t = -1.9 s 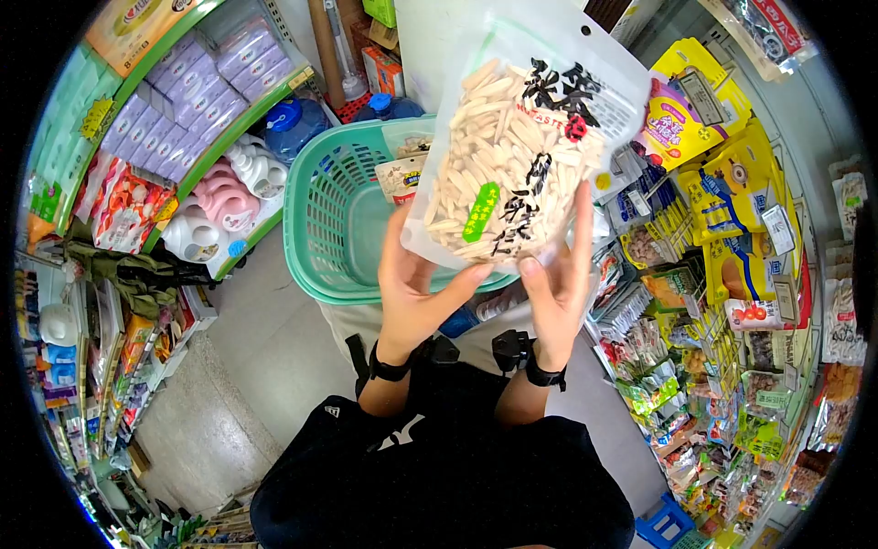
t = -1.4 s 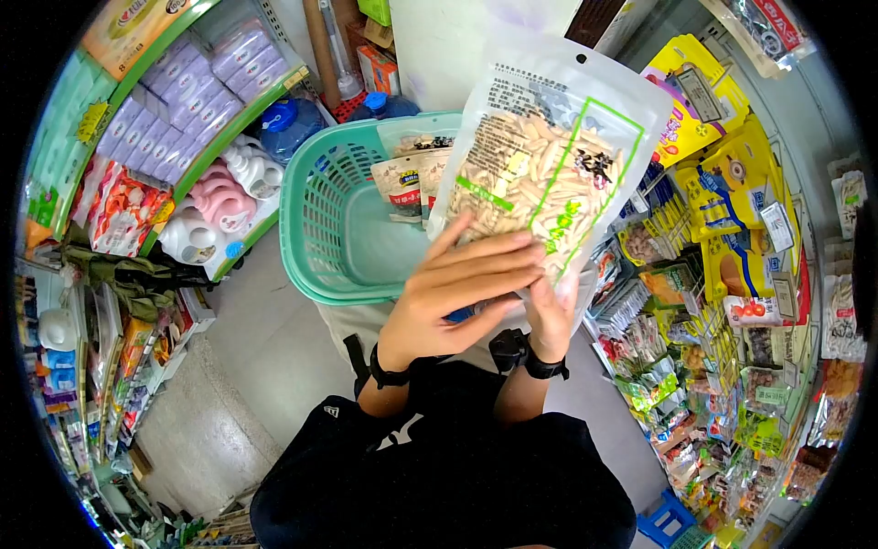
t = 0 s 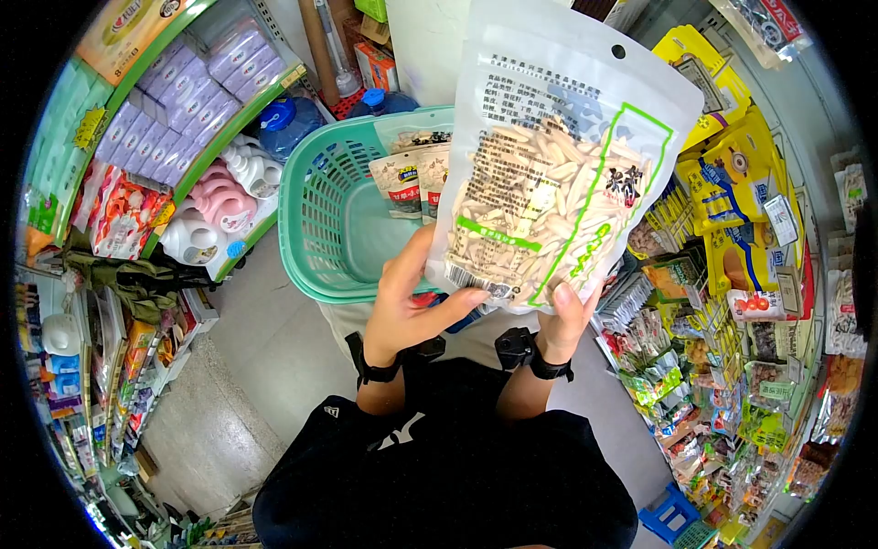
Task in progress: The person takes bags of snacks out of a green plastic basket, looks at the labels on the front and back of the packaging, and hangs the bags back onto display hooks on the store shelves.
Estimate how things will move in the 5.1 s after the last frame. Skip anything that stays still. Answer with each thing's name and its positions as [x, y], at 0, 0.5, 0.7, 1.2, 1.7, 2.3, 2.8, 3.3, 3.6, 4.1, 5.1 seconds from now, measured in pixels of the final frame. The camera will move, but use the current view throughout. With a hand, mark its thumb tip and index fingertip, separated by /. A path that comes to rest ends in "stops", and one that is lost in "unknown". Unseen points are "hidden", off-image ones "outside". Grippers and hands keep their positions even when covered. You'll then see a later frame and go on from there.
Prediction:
left hand: [482, 292]/[460, 218] [480, 289]/[460, 213] [480, 288]/[461, 213] [481, 289]/[463, 213] [482, 292]/[460, 213] [482, 293]/[462, 214] [489, 300]/[463, 212] [495, 310]/[464, 213] stops

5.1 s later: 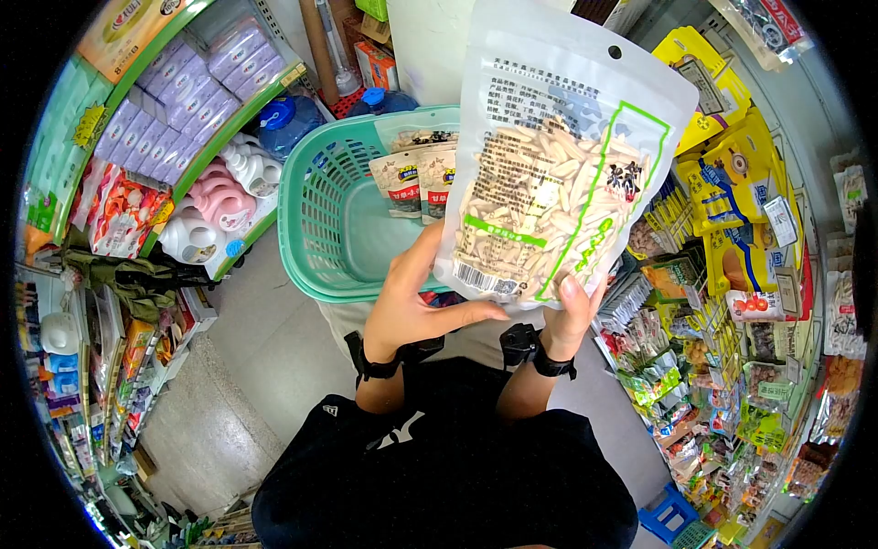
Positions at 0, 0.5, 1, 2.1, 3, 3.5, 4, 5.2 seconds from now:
left hand: [500, 310]/[469, 214] [497, 288]/[470, 209] stops

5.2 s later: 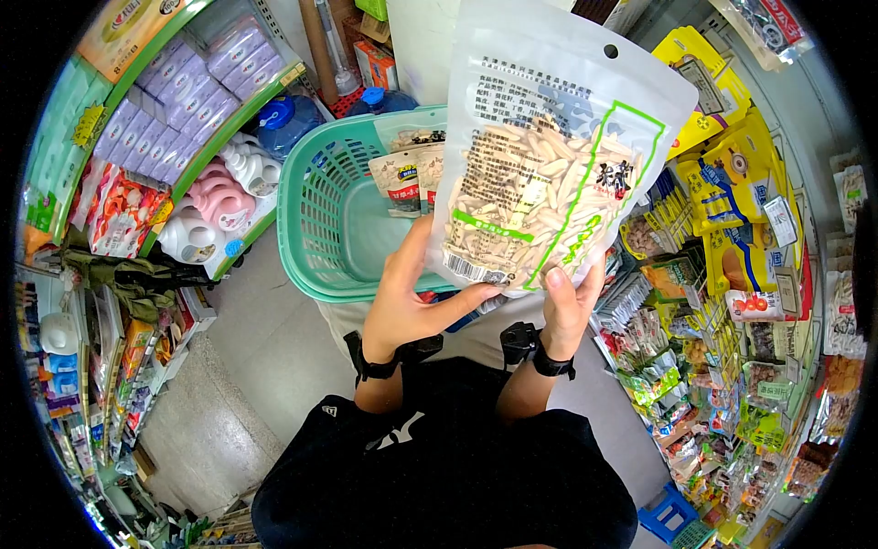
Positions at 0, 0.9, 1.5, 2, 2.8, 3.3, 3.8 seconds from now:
clear bag of white sunflower seeds: [556, 150] [557, 148] [536, 131] [633, 105] [836, 286] hidden hidden
right hand: [546, 268]/[574, 215] [548, 265]/[570, 215] [531, 231]/[596, 175] [582, 225]/[649, 174] [769, 310]/[771, 290] unknown

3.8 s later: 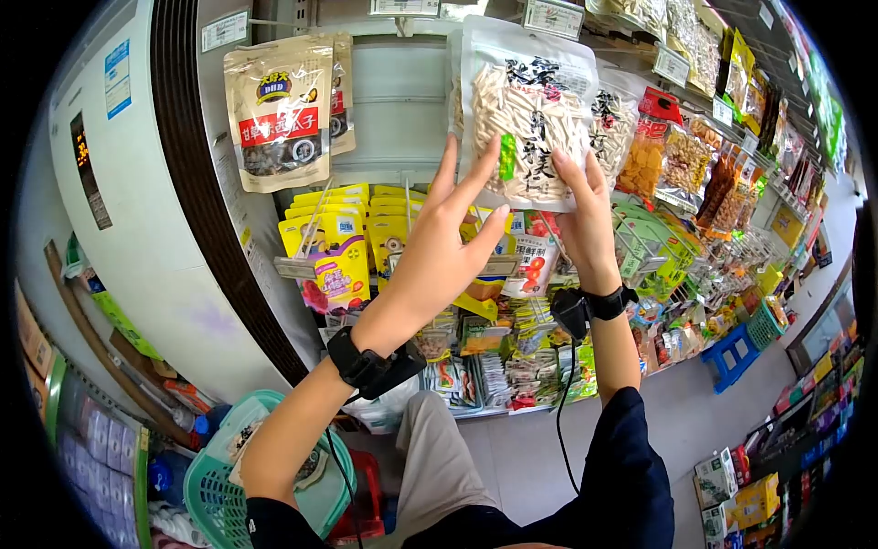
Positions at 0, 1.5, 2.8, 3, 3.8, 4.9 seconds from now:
clear bag of white sunflower seeds: [528, 117] [524, 107] [489, 94] [488, 94] [485, 94] hidden
left hand: [504, 207]/[500, 144] [490, 208]/[472, 146] [400, 320]/[413, 303] [402, 324]/[414, 306] [364, 272]/[375, 258] [184, 464]/[184, 450]

